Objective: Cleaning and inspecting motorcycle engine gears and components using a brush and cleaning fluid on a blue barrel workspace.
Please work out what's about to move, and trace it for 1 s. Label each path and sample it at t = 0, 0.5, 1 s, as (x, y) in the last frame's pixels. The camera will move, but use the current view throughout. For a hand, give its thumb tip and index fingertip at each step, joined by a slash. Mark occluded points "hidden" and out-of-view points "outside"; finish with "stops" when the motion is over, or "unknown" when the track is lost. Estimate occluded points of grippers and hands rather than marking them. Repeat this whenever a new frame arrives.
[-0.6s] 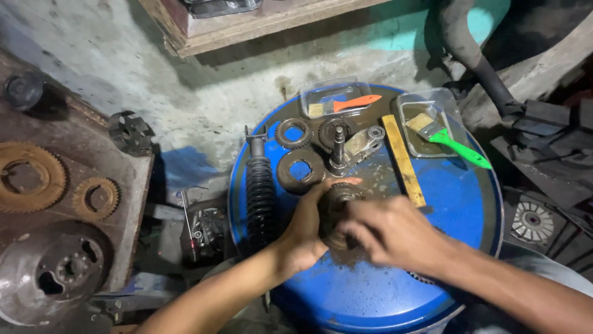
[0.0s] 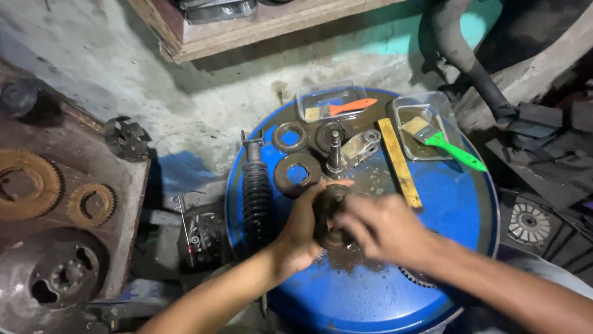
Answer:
round metal gear with notched center hole: (335, 218) (339, 203) (339, 176)
left hand: (328, 182)/(349, 182) (313, 169)/(347, 161) (307, 161)/(331, 159)
right hand: (338, 220)/(349, 225) (384, 144)/(394, 163) (361, 167)/(360, 175)

